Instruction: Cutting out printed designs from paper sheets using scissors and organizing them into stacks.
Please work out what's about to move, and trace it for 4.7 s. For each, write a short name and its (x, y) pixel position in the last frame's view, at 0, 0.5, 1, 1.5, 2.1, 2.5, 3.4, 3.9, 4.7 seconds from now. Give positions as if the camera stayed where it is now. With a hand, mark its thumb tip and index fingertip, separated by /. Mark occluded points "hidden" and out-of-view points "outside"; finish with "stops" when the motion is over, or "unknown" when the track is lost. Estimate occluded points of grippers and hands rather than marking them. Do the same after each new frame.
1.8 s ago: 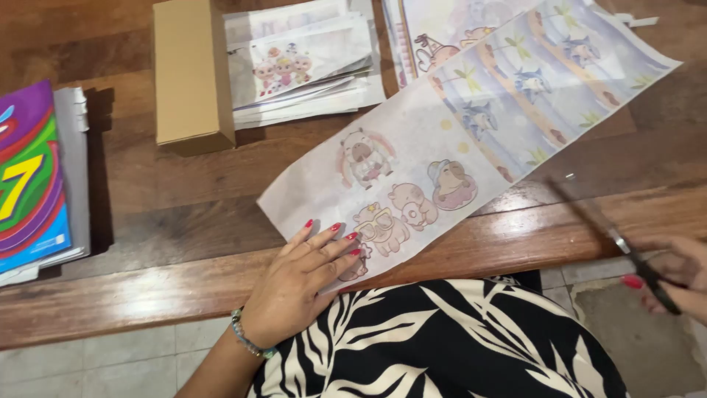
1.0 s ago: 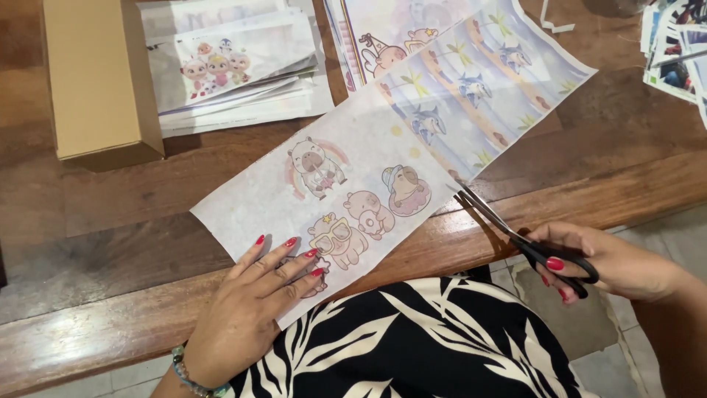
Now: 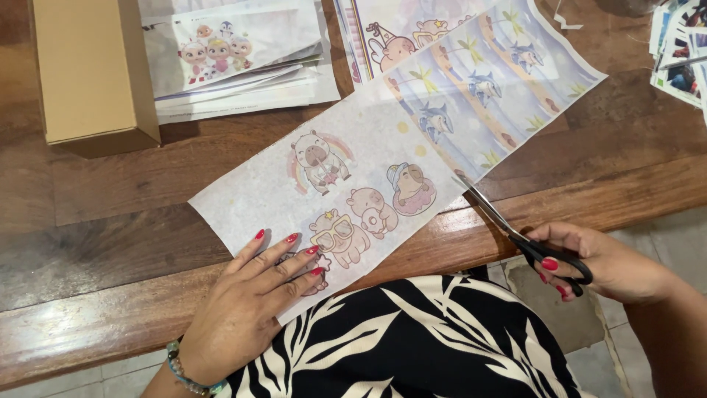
black-handled scissors: (509, 231) (510, 233) (507, 231) (494, 217) (489, 215) (491, 218) (480, 209) (482, 213) (494, 220)
capybara print sheet: (331, 193) (331, 193) (328, 194) (327, 191) (324, 191) (324, 191) (321, 204) (322, 205) (318, 215)
shark print sheet: (486, 90) (486, 89) (485, 91) (483, 93) (481, 95) (481, 95) (483, 107) (484, 106) (486, 123)
left hand: (272, 305)/(323, 278) (266, 298)/(321, 278) (265, 293)/(322, 282) (290, 305)/(321, 290) (286, 300)/(320, 288) (284, 300)/(320, 287) (268, 312)/(315, 307) (267, 314)/(311, 307) (248, 329)/(301, 314)
right hand: (545, 271)/(527, 249) (542, 271)/(528, 248) (553, 259)/(522, 253) (548, 237)/(507, 235) (529, 242)/(503, 229) (525, 249)/(504, 233) (515, 233)/(498, 223) (509, 242)/(497, 229) (498, 225)/(484, 228)

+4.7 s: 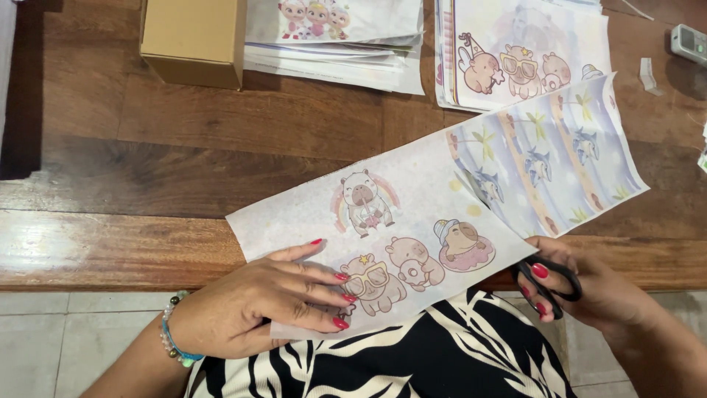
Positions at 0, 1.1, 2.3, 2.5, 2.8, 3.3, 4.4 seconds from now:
black-handled scissors: (528, 263) (526, 274) (516, 273) (452, 149) (510, 209) (701, 183) outside
capybara print sheet: (378, 232) (381, 239) (382, 239) (382, 239) (382, 241) (387, 239) (398, 241)
left hand: (294, 341)/(341, 332) (290, 339)/(333, 333) (284, 334)/(325, 332) (283, 335)/(325, 334) (278, 332)/(327, 331) (300, 322)/(339, 318) (318, 321)/(347, 317)
right hand: (535, 270)/(514, 268) (516, 266)/(498, 240) (496, 248)/(488, 228) (499, 251)/(490, 226) (501, 247)/(488, 220) (678, 215)/(701, 193) (647, 184)/(650, 175)

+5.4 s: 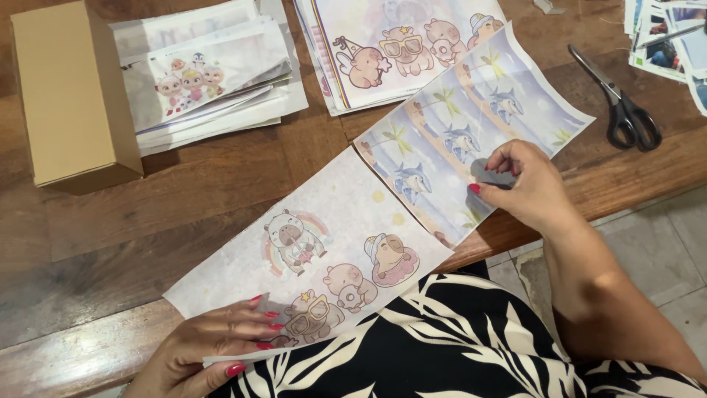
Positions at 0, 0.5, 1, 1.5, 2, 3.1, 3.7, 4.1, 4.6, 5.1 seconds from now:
capybara print sheet: (313, 264) (313, 262) (314, 260) (313, 264) (289, 300) outside outside (412, 1) (411, 5) outside
left hand: (241, 367)/(273, 349) (241, 366)/(273, 351) (241, 361)/(270, 346) (254, 367)/(280, 344) (235, 366)/(258, 340) outside (329, 64)/(343, 51) (325, 73)/(341, 55) (330, 78)/(339, 65) (324, 57)/(342, 30)
right hand: (481, 189)/(491, 171) (496, 179)/(506, 155) (530, 151)/(543, 128) (531, 135)/(546, 122) (470, 247)/(453, 192) outside (498, 33)/(484, 27) (507, 51)/(514, 10) (544, 79)/(542, 74) (552, 100)/(541, 99)

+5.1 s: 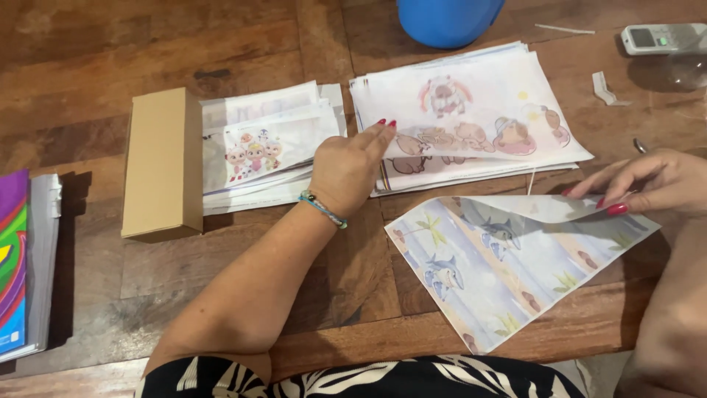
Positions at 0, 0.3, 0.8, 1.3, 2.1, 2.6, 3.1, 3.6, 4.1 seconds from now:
capybara print sheet: (464, 116) (443, 111) (327, 129) (270, 51) (285, 34) (285, 34) hidden hidden hidden
shark print sheet: (506, 249) (506, 247) (510, 244) (510, 247) (509, 276) (512, 277) (499, 249) (471, 211) (435, 242)
thin white paper strip: (531, 182) (531, 182) (531, 182) (531, 182) (531, 182) (542, 206) (372, 275) hidden hidden
left hand: (372, 150)/(391, 129) (358, 139)/(389, 128) (262, 183)/(293, 163) (241, 92)/(249, 82) (525, 193)/(541, 166) (526, 187)/(521, 182) (326, 289)/(330, 281) outside (277, 285)/(267, 294)
right hand: (615, 210)/(601, 209) (601, 194)/(597, 201) (591, 193)/(584, 198) (601, 196)/(599, 203) (630, 260)/(613, 262) (637, 259)/(620, 260) (597, 184)/(584, 176) (563, 134)/(573, 130) (517, 163)/(528, 158)

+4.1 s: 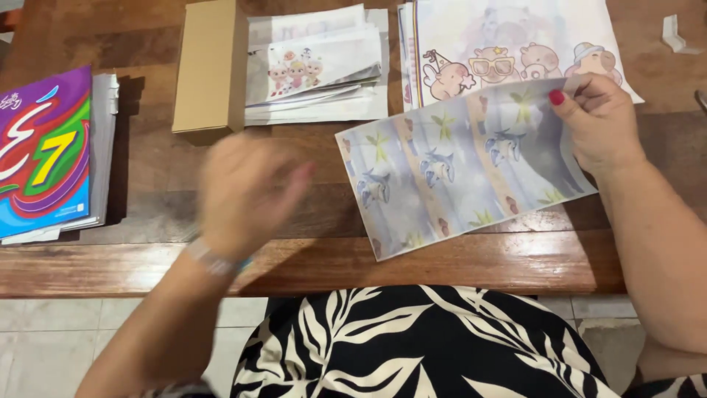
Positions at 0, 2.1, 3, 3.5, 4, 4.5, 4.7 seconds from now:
black-handled scissors: (700, 102) outside (661, 314) (556, 321) (549, 315) stops
shark print sheet: (458, 166) (431, 190) (431, 198) stops
left hand: (312, 162)/(303, 170) (419, 120)/(427, 117) (426, 132)/(414, 139) (426, 132)/(412, 144) (427, 131)/(414, 143) (427, 129)/(408, 142) (431, 120)/(395, 128)
right hand: (554, 96)/(566, 91) outside (680, 354)/(664, 330) (581, 365)/(566, 349) (563, 365)/(556, 342) stops

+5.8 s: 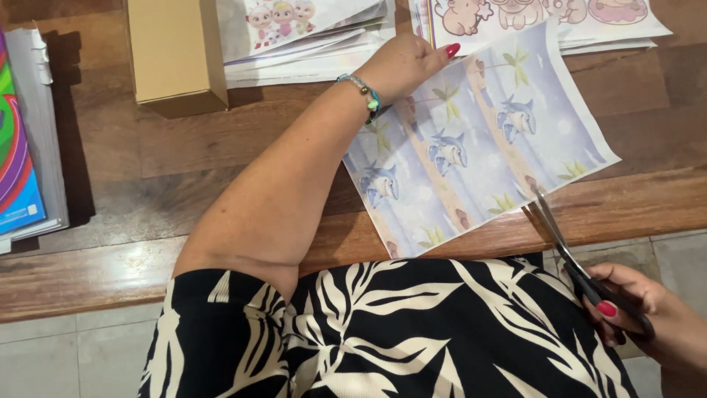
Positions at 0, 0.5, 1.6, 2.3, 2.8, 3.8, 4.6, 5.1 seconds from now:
black-handled scissors: (566, 255) (562, 251) (557, 242) (555, 241) (556, 243) (549, 220) (549, 217) (547, 202)
left hand: (454, 52)/(413, 69) (449, 57)/(411, 69) (450, 71)/(431, 86) (449, 71)/(435, 85) stops
right hand: (598, 307)/(580, 282) (598, 305)/(581, 280) (580, 289)/(568, 270) (576, 288)/(567, 266) (575, 286)/(563, 265) (574, 255)/(557, 245) (572, 255)/(563, 244) (564, 226)/(552, 221)

